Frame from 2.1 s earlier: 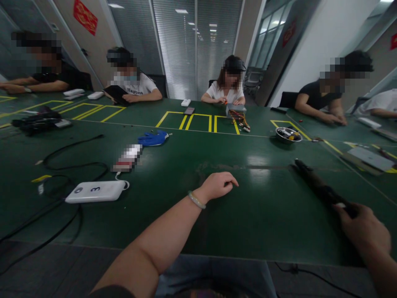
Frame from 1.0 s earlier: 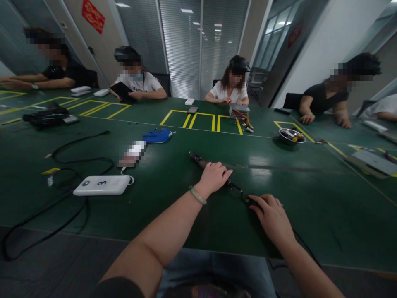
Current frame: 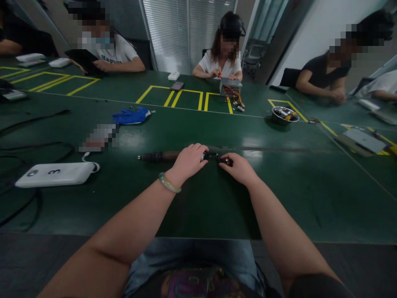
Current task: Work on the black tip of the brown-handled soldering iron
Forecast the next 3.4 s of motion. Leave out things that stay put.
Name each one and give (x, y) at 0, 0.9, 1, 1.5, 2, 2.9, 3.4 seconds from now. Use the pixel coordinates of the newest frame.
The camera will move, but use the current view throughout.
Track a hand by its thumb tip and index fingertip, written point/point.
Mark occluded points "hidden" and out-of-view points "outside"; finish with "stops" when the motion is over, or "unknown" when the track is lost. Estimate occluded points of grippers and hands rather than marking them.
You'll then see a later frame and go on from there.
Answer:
left hand: (207, 161)/(208, 151) (210, 166)/(211, 161) stops
right hand: (221, 164)/(222, 159) (234, 169)/(231, 165) (233, 168)/(230, 166) (219, 169)/(214, 165) (219, 161)/(215, 160) (219, 164)/(216, 163) (218, 164)/(214, 164)

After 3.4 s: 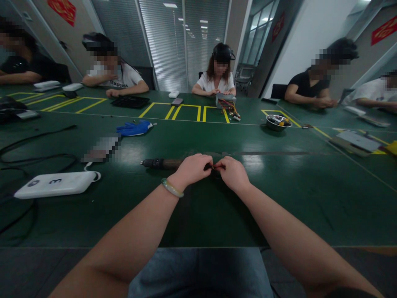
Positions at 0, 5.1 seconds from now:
brown-handled soldering iron with black cord: (176, 164) (242, 190)
left hand: (210, 169)/(212, 167) (213, 161)/(224, 151)
right hand: (219, 167)/(216, 168) (250, 218)/(256, 199)

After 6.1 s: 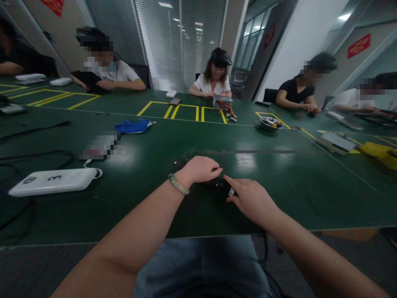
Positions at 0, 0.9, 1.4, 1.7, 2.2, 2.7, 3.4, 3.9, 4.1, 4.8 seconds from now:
brown-handled soldering iron with black cord: (203, 178) (202, 177) (203, 175) (192, 165) (191, 165) (190, 163) (182, 161) stops
left hand: (224, 170)/(216, 173) (220, 167)/(208, 173) (217, 163)/(207, 169) (205, 154)/(198, 162) (219, 162)/(216, 158) (223, 171)/(225, 164) (215, 169)/(216, 165) (210, 168)/(213, 163) stops
right hand: (230, 195)/(224, 177) (270, 254)/(266, 244) (305, 203)/(299, 197) (264, 168)/(264, 165) (245, 171)/(248, 174) (235, 180)/(234, 182) (219, 171)/(221, 170) (212, 159)/(213, 160) (220, 170)/(220, 170) (215, 183)/(214, 182)

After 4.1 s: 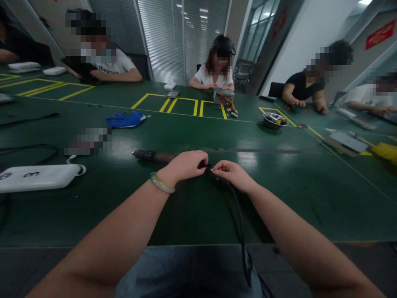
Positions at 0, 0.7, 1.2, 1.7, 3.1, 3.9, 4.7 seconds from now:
right hand: (213, 171)/(214, 170) (207, 184)/(207, 184) (221, 185)/(218, 179) (214, 166)/(215, 166) (297, 151)/(322, 168) (212, 175)/(216, 184) (212, 168)/(211, 167)

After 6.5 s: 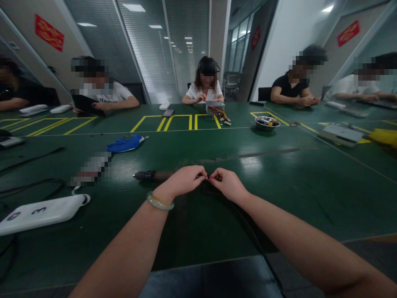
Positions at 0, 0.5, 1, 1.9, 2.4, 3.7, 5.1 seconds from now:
right hand: (210, 179)/(211, 180) (211, 181)/(210, 181) (208, 181)/(210, 182) (210, 187)/(206, 187) (215, 190)/(212, 188) (214, 179)/(214, 179) (214, 179)/(213, 179)

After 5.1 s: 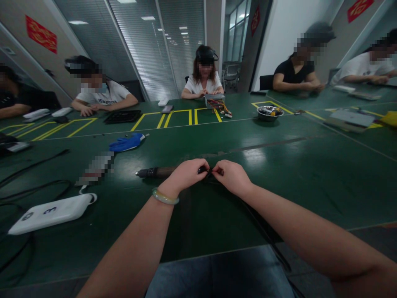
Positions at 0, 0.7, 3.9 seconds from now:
left hand: (207, 173)/(209, 170) (205, 174)/(209, 164) (213, 177)/(220, 179)

